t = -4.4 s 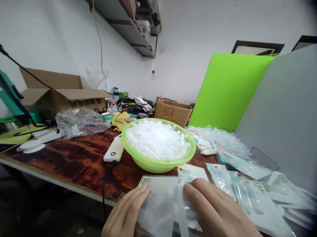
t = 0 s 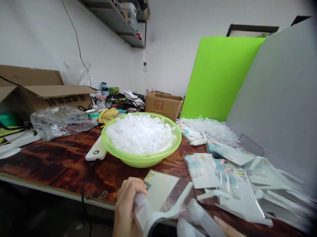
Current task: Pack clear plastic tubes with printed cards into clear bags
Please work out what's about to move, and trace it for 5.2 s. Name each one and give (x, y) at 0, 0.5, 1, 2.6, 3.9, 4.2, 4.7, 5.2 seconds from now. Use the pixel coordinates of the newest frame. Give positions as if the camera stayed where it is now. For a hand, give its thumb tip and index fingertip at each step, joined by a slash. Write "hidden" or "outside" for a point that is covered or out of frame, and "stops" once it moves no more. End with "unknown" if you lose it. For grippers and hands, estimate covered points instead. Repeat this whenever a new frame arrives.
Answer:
clear bag with printed card: (158, 196) (182, 210) (194, 219) (206, 212) (212, 173) (206, 169) (204, 165) (214, 110)
clear bag with printed card: hidden hidden hidden hidden outside (232, 176) (220, 173) (315, 116)
left hand: (144, 194)/(145, 196) (148, 207)/(163, 198) (165, 224)/(178, 209) (184, 217)/(187, 202) (209, 213)/(213, 181) (197, 184)/(206, 180) (189, 159)/(191, 155) (239, 84)/(215, 80)

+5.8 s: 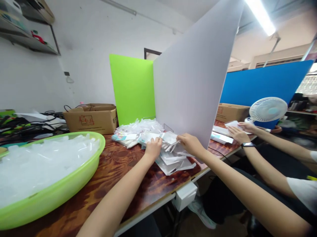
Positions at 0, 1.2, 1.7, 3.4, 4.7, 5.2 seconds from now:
bunch of filled bags: (154, 142) (157, 140) (159, 148) (256, 208) (222, 129) (222, 129)
bunch of filled bags: (173, 148) (170, 131) (170, 130) (223, 114) (229, 132) (229, 132)
left hand: (161, 146)/(160, 142) (160, 147)/(165, 140) (168, 165)/(170, 155) (243, 184)/(241, 183) unknown
right hand: (178, 143)/(177, 141) (174, 128)/(177, 127) (175, 127)/(176, 126) (246, 111)/(242, 111) unknown

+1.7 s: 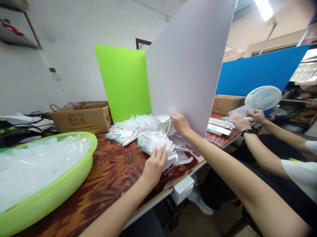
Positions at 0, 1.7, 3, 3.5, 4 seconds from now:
bunch of filled bags: (155, 144) (252, 197) (219, 120) stops
bunch of filled bags: (166, 125) (219, 105) (225, 123) stops
clear bag with printed card: hidden (153, 155) (153, 155) (152, 158) (147, 126)
left hand: (165, 160)/(166, 151) (240, 175)/(238, 174) unknown
right hand: (170, 122)/(171, 120) (243, 101)/(238, 100) unknown

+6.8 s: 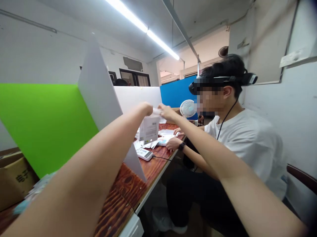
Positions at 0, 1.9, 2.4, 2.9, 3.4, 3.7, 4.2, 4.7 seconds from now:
clear plastic tube: hidden hidden hidden (76, 201) outside outside outside outside
right hand: (159, 115)/(160, 111) outside (90, 162)/(94, 159) (79, 200)/(82, 197) outside outside outside outside

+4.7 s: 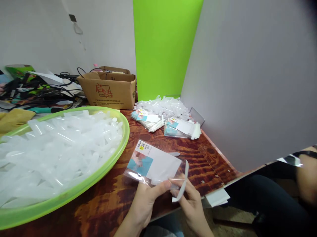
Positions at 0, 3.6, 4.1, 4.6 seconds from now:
clear bag with printed card: (154, 166) (131, 185) stops
clear bag with printed card: (180, 126) (156, 172) (158, 166) (161, 173)
left hand: (170, 179)/(158, 159) (167, 173)/(167, 163) (164, 167)/(147, 154) (171, 174)/(153, 161)
right hand: (172, 191)/(167, 180) (184, 204)/(180, 193) (184, 190)/(184, 183) (179, 199)/(185, 190)

